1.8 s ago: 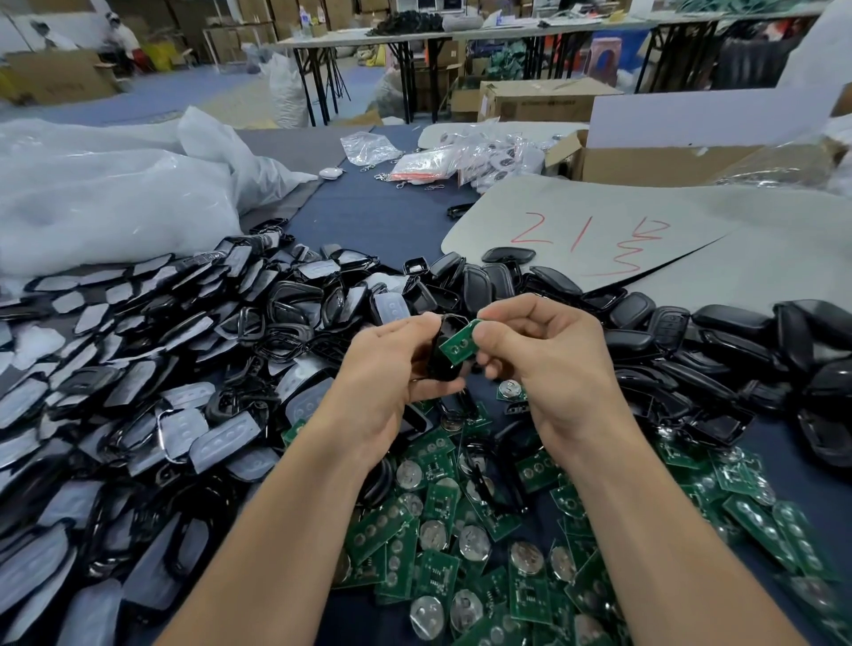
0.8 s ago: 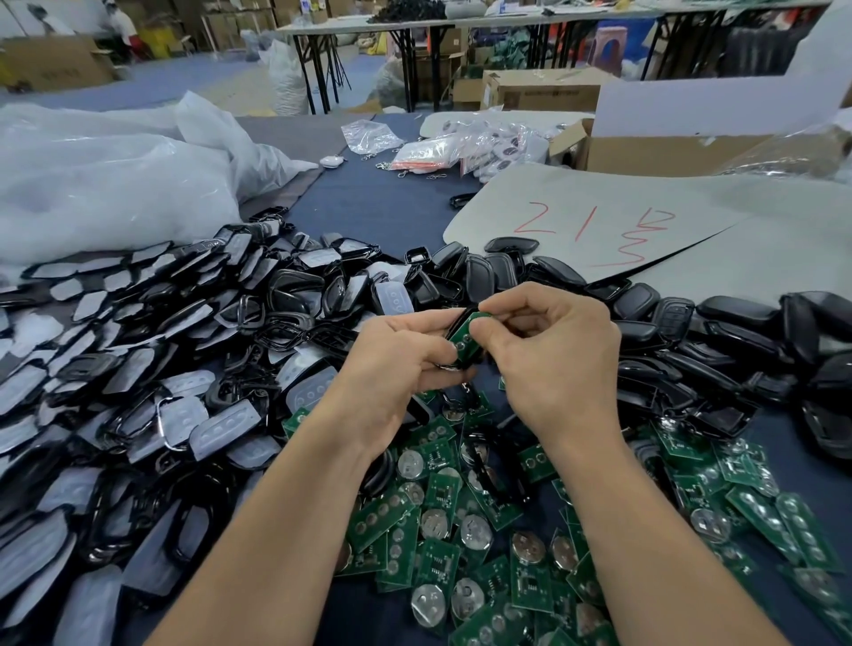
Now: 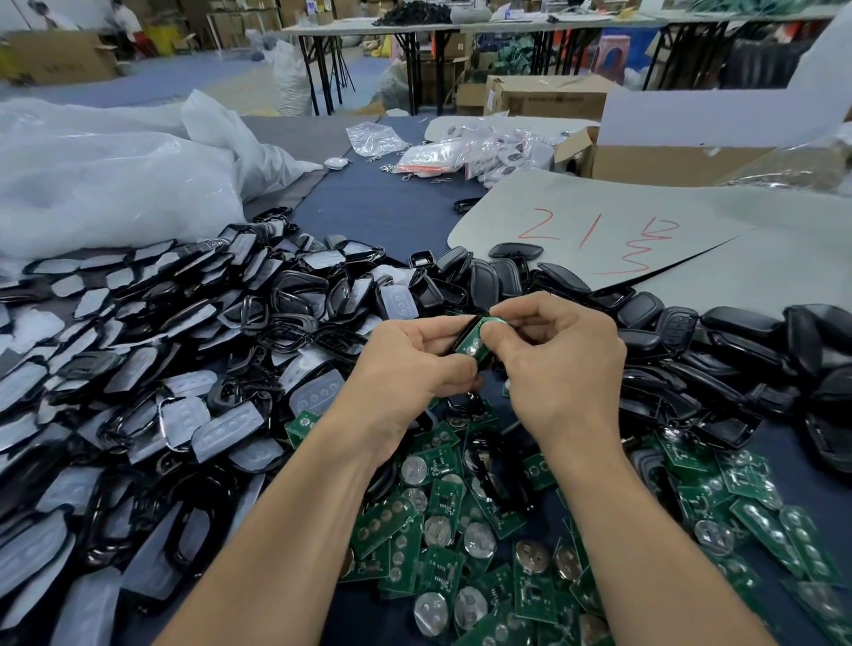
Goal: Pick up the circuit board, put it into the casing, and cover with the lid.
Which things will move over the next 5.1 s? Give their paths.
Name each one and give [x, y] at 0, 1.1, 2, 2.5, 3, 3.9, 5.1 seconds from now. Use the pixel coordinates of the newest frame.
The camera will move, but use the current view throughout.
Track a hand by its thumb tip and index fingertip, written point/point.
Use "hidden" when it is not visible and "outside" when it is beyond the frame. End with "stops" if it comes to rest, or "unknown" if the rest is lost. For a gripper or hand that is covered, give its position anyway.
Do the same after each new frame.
green circuit board: [473, 341] [465, 342] [292, 287] [280, 292] [281, 294] hidden [416, 306]
black key fob casing: [467, 338] [470, 338] [297, 290] [285, 297] [285, 299] [419, 351] [415, 310]
black key fob lid: [397, 302] [397, 302] [385, 291] [360, 295] [362, 299] [449, 325] [488, 318]
left hand: [476, 373]/[493, 325] [459, 364]/[478, 326] [311, 302]/[297, 284] [301, 308]/[284, 290] [302, 310]/[288, 293] [435, 337]/[421, 352] [417, 316]/[445, 308]
right hand: [485, 323]/[488, 315] [473, 324]/[480, 305] [399, 306]/[412, 321] [390, 310]/[388, 306] [383, 305]/[361, 299] [440, 357]/[437, 366] [483, 338]/[482, 302]

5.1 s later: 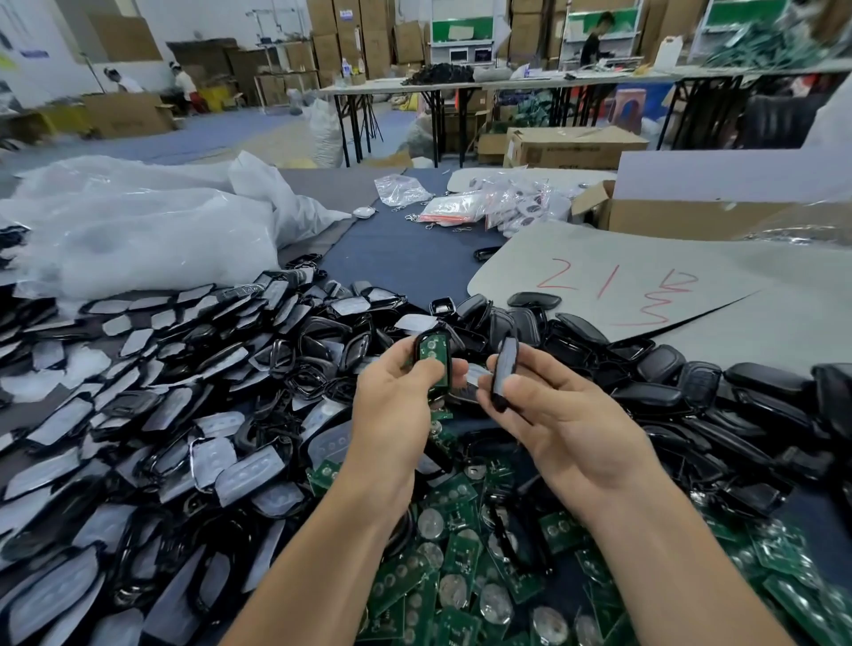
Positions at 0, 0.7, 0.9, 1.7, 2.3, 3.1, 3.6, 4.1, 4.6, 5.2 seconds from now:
green circuit board: [434, 356] [452, 366] hidden hidden hidden hidden hidden hidden hidden hidden
black key fob casing: [433, 360] [450, 373] [451, 378] [475, 392] [502, 404] [477, 402] [483, 392] [484, 376] [486, 380] [471, 386]
black key fob lid: [503, 372] [471, 379] [469, 381] [481, 391] [501, 401] [479, 400] [482, 385] [485, 371] [488, 378] [475, 382]
left hand: [434, 365]/[462, 359] [471, 377]/[453, 370] [464, 396]/[463, 380] [479, 417]/[478, 363] [461, 379]/[478, 376] [451, 366]/[467, 364] [470, 372]/[481, 362] [470, 375]/[477, 354] [473, 376]/[479, 355] [461, 354]/[479, 357]
right hand: [499, 389]/[497, 353] [474, 411]/[465, 353] [473, 412]/[466, 357] [492, 421]/[469, 370] [486, 421]/[453, 364] [484, 415]/[451, 357] [480, 390]/[479, 371] [483, 390]/[481, 351] [479, 385]/[480, 352] [463, 394]/[459, 377]

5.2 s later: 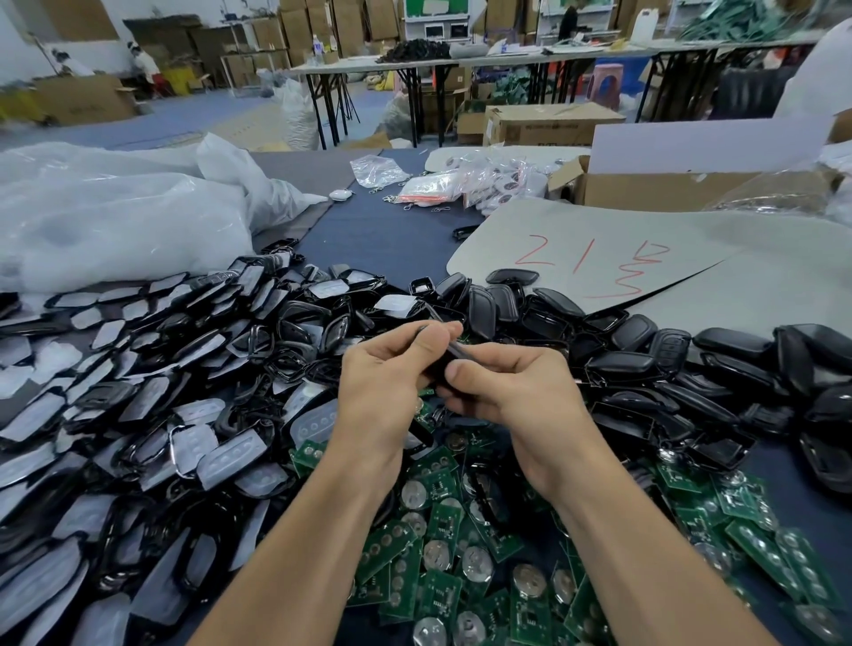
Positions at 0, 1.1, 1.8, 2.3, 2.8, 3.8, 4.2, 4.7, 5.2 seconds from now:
black key fob casing: [449, 360] [447, 355] [732, 255] [722, 317] stops
black key fob lid: [453, 356] [451, 349] [732, 255] [722, 314] stops
black key fob casing: hidden hidden [448, 364] [457, 386] [444, 370] [442, 364] [423, 338] [450, 378] [432, 358]
translucent film piece: hidden hidden [460, 357] [460, 385] [456, 365] [494, 331] [384, 400] hidden hidden
left hand: [440, 332]/[459, 333] [441, 319]/[472, 346] [396, 309]/[415, 304] [426, 382]/[452, 352] [427, 377]/[440, 352] [432, 370]/[443, 341] [403, 356]/[405, 338] [426, 379]/[453, 348] [438, 364]/[430, 338]
right hand: [444, 370]/[439, 353] [441, 371]/[437, 391] [493, 348]/[486, 319] [509, 391]/[479, 365] [491, 378]/[473, 334] [496, 336]/[483, 346] [489, 359]/[458, 325] [450, 374]/[455, 362] [461, 370]/[460, 356]

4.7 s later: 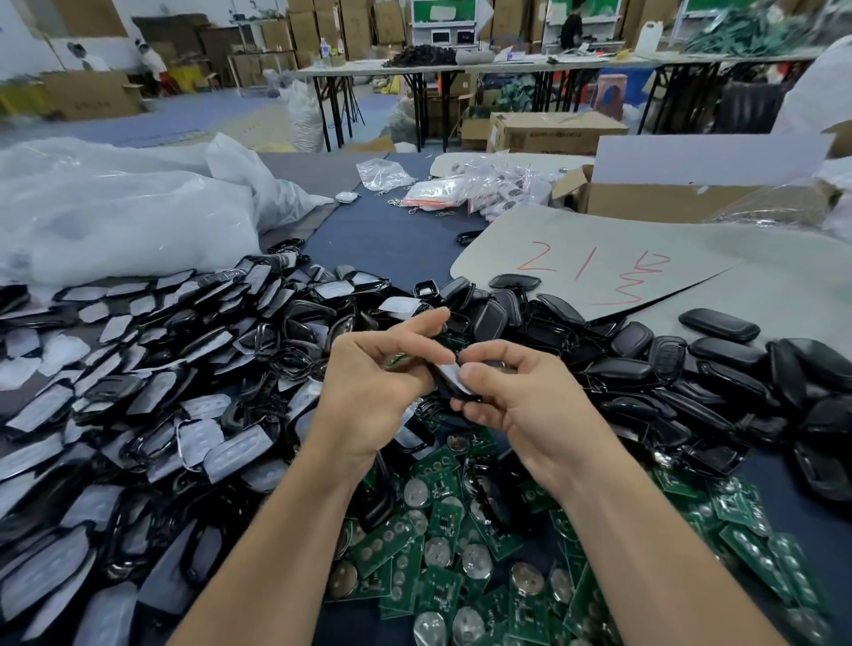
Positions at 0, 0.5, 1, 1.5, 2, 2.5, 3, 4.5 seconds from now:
black key fob casing: [454, 380] [437, 360] [440, 362] [443, 356] [415, 369] [412, 374] [411, 393] [434, 349]
left hand: [430, 380]/[458, 350] [442, 365]/[435, 340] [445, 366]/[437, 342] [441, 346]/[456, 354] [408, 360]/[405, 376] [414, 365]/[429, 339] [412, 358]/[416, 326] [413, 325]/[452, 320]
right hand: [454, 375]/[459, 363] [465, 372]/[464, 358] [457, 381]/[453, 368] [466, 378]/[463, 364] [488, 390]/[483, 368] [533, 379]/[517, 364] [575, 353]/[561, 359] [452, 394]/[455, 387]

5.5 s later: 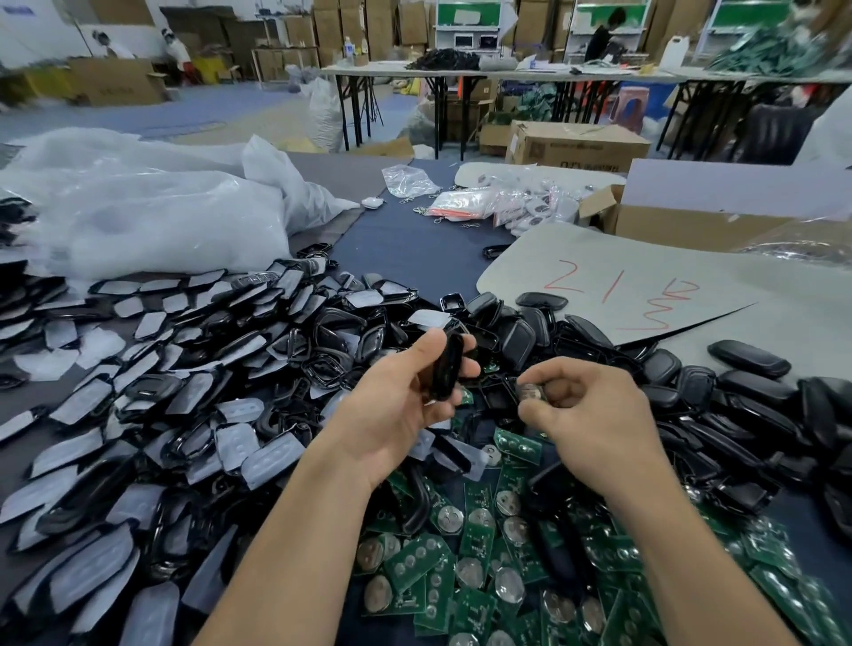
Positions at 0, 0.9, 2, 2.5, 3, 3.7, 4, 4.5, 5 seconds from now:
black key fob casing: [447, 365] [503, 380] [488, 415] [493, 420] [485, 415] [494, 460] [504, 470] [501, 476] [497, 483]
green circuit board: [531, 394] [527, 390] [536, 416] [534, 429] [509, 448] [508, 476] [519, 475] [516, 485] [512, 494]
left hand: [442, 332]/[480, 346] [493, 391]/[508, 354] [487, 442]/[486, 388] [486, 455]/[490, 391] [496, 446]/[509, 422] [486, 438]/[531, 476] [500, 449]/[536, 481] [500, 446]/[537, 497] [503, 445]/[542, 499]
right hand: [516, 410]/[513, 382] [533, 401]/[543, 404] [547, 438]/[566, 414] [546, 437]/[556, 393] [516, 465]/[509, 457] [526, 447]/[505, 437] [533, 444]/[527, 425] [525, 451]/[526, 435] [525, 459]/[524, 455]

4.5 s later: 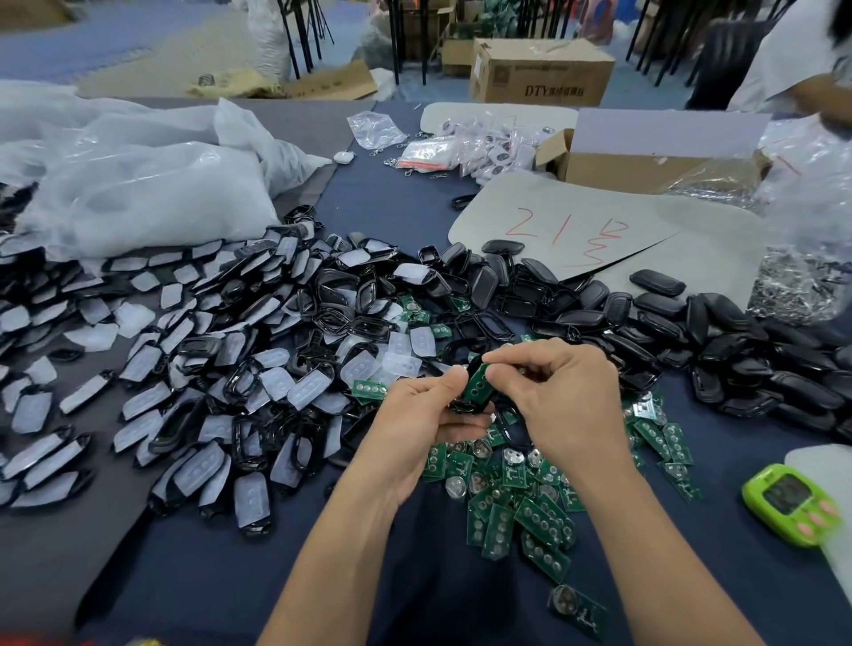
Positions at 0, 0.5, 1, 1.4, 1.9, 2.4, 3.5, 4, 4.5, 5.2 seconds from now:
black key fob casing: [470, 381] [468, 385] [471, 389] [477, 381] [489, 386] [474, 399] [415, 380] [470, 404] [464, 406] [453, 416]
green circuit board: [479, 385] [477, 390] [480, 393] [485, 390] [489, 397] [477, 404] [414, 376] [467, 397] [463, 403] [456, 419]
black key fob lid: hidden hidden hidden hidden hidden hidden [452, 328] [532, 388] [515, 399] [508, 422]
left hand: [468, 363]/[493, 391] [470, 361]/[496, 391] [471, 362]/[497, 394] [480, 395]/[500, 401] [475, 401]/[492, 409] [473, 419]/[493, 403] [425, 385]/[408, 356] [483, 416]/[485, 376] [493, 405]/[497, 401] [453, 412]/[478, 399]
right hand: [485, 364]/[484, 354] [485, 369]/[483, 366] [489, 374]/[484, 364] [490, 371]/[486, 363] [486, 374]/[480, 365] [483, 403]/[481, 395] [446, 329]/[452, 323] [523, 395]/[527, 374] [511, 401]/[511, 394] [511, 432]/[497, 409]

